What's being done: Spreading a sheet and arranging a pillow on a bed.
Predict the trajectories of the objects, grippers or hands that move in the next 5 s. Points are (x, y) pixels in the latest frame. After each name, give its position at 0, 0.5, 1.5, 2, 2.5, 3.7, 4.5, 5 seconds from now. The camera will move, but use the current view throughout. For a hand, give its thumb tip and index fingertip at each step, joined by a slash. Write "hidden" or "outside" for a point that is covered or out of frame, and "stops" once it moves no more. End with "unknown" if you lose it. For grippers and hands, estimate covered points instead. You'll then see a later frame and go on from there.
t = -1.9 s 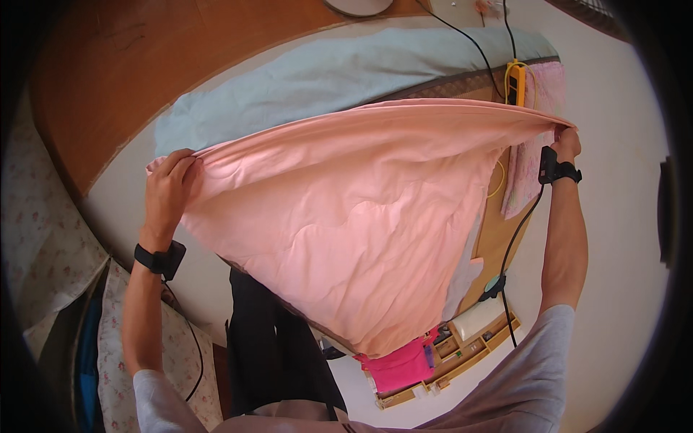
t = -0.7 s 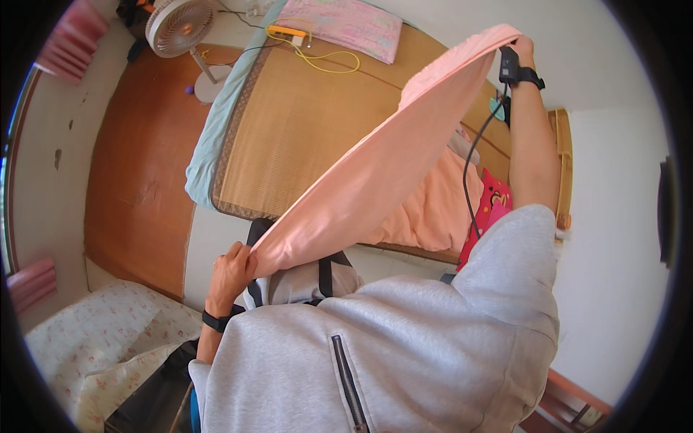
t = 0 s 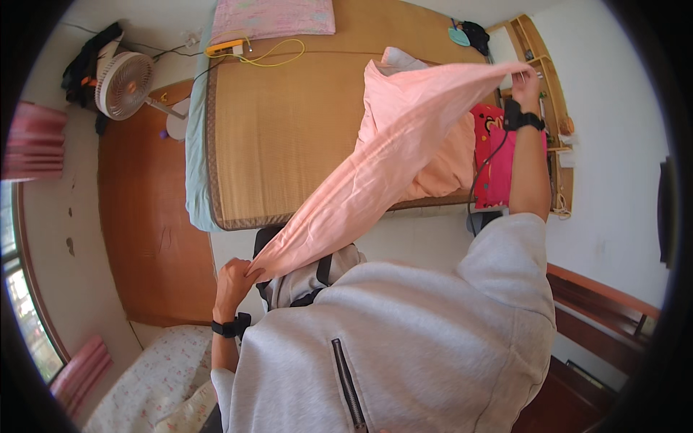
light pink quilted sheet: (390, 157) (301, 155) (224, 141) (259, 145) (333, 125) stops
left hand: (262, 268)/(251, 269) (213, 227)/(212, 227) (191, 219)/(195, 224) (196, 236)/(203, 239) (227, 221)/(228, 225) (340, 212)/(340, 211) (494, 211)/(490, 209) (488, 150)/(482, 142)
right hand: (528, 63)/(525, 60) outside (202, 39)/(201, 35) (247, 161)/(246, 157) (345, 265)/(343, 267) (410, 312)/(407, 309) (494, 249)/(489, 247) (498, 211)/(492, 209)

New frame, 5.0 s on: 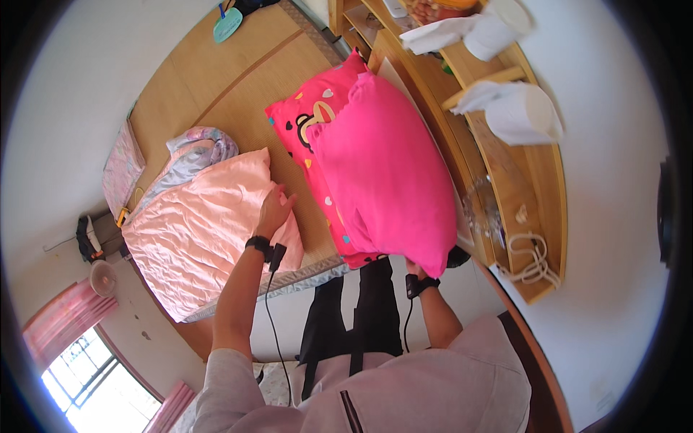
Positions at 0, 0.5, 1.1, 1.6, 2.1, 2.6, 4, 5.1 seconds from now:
light pink quilted sheet: (206, 222) (206, 222) (206, 222) (206, 222) (206, 222) (168, 276) (182, 293) (179, 292)
red cartoon monkey pillow: (309, 141) (319, 110) (230, 127) (127, 175) stops
hot pink pillow: (384, 173) (379, 165) (271, 129) (70, 310) stops
left hand: (294, 195)/(284, 186) (315, 111)/(301, 96) (227, 144)/(222, 135) (141, 182)/(137, 178) (307, 311)/(312, 311) (213, 282)/(213, 272) (267, 271)/(245, 262) (168, 347)/(174, 331)
right hand: (425, 240)/(419, 234) (422, 238)/(416, 233) (378, 210)/(373, 203) (231, 78)/(237, 80) (291, 243)/(301, 232) (190, 291)/(198, 285) (247, 276)/(242, 265) (297, 223)/(303, 218)

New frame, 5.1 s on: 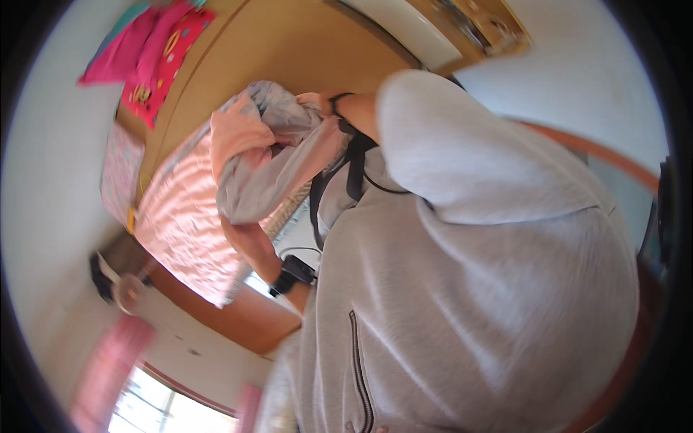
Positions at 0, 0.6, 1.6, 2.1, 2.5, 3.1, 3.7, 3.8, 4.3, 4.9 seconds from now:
light pink quilted sheet: (222, 173) (226, 175) (241, 175) (249, 166) (246, 171) (231, 179) (231, 179) (232, 177) (220, 179) (219, 185)
left hand: (223, 202)/(227, 184) (205, 237)/(209, 221) (266, 239)/(272, 238) (260, 239)/(254, 234) (228, 238)/(232, 238) (297, 160)/(291, 152) (293, 170)/(288, 158) (285, 173)/(281, 166) (255, 165)/(261, 158) (273, 149)/(272, 147)
right hand: (317, 91)/(321, 89) (288, 92)/(291, 91) (367, 82)/(369, 84) (355, 16)/(354, 12) (366, 37)/(372, 42) (309, 184)/(312, 187) (294, 113)/(290, 123) (295, 107)/(291, 116) (285, 75)/(289, 86) (296, 167)/(287, 156)

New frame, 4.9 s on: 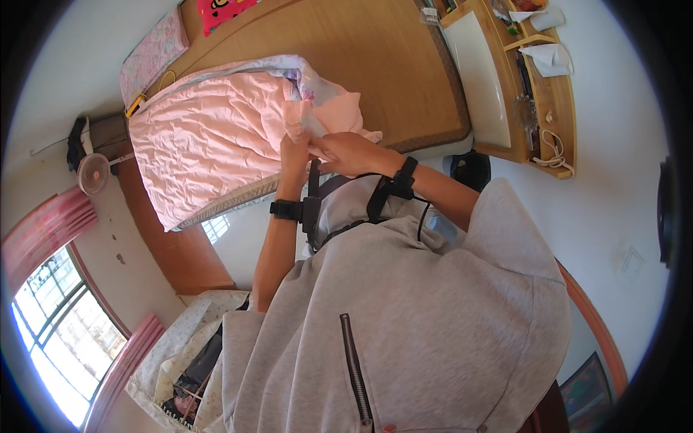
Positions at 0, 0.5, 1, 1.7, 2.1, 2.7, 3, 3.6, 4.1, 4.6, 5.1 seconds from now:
light pink quilted sheet: (238, 130) (243, 128) (252, 126) (237, 130) (234, 132) (232, 133) (227, 137) (210, 147) (207, 147) (228, 137) (236, 134)
left hand: (311, 131)/(310, 127) (306, 130)/(319, 126) (241, 142)/(253, 131) (327, 120)/(322, 111) (322, 107)/(311, 87) (319, 111)/(306, 86) (320, 111)/(300, 85) (251, 183)/(250, 188) (237, 248)/(233, 246) (189, 257)/(189, 249) (216, 264)/(218, 260)
right hand: (323, 160)/(321, 145) (332, 128)/(323, 132) (375, 92)/(365, 82) (327, 109)/(336, 113) (322, 101)/(330, 104) (315, 98)/(323, 101) (303, 96)/(313, 97) outside outside outside outside

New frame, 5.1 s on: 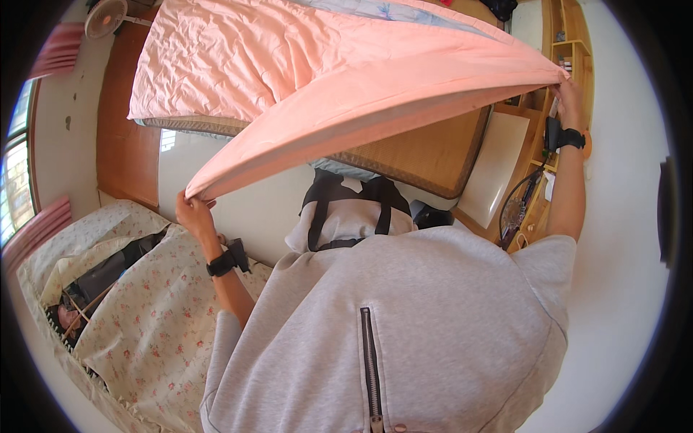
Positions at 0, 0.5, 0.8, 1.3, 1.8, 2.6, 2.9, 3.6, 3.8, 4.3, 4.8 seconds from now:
light pink quilted sheet: (319, 76) (323, 85) (320, 79) (295, 92) (181, 79) (400, 87) (411, 79) (380, 98) (377, 97) (386, 88) (389, 84)
left hand: (190, 188)/(193, 186) (200, 185)/(205, 175) (203, 204)/(204, 205) (278, 210)/(278, 209) (188, 338)/(185, 322) (441, 210)/(444, 200) (471, 199)/(474, 193) (401, 167)/(401, 163) (384, 149)/(383, 145) (428, 151)/(429, 147) (428, 171)/(429, 166)
right hand: (559, 68)/(554, 65) (563, 62)/(558, 59) (556, 65)/(552, 61) (475, 72)/(477, 66) unknown

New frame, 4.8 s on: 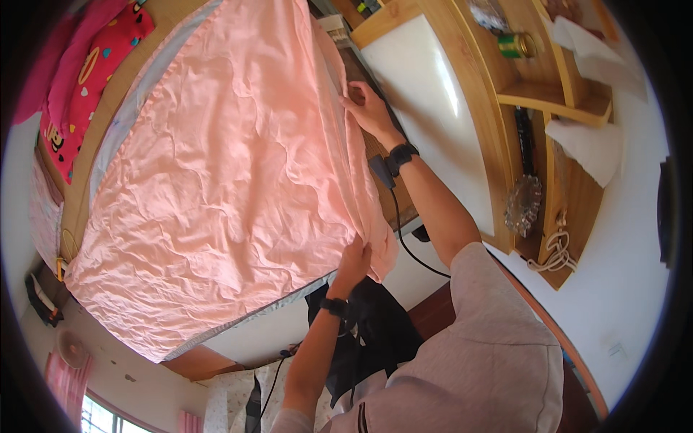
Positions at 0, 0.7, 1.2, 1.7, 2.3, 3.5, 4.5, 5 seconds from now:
light pink quilted sheet: (233, 184) (221, 167) (221, 154) (243, 148) (176, 159) stops
left hand: (368, 244)/(365, 230) (404, 246)/(404, 240) (411, 244)/(409, 241) (443, 213)/(438, 198) (436, 256)/(435, 244) (297, 375)/(298, 370) (276, 418)/(281, 415) (191, 419)/(194, 418)
right hand: (341, 96)/(350, 86) (278, 6)/(289, 3) outside outside (381, 198)/(376, 184) (331, 314)/(334, 311) (161, 366)/(163, 365) (211, 364)/(213, 366)

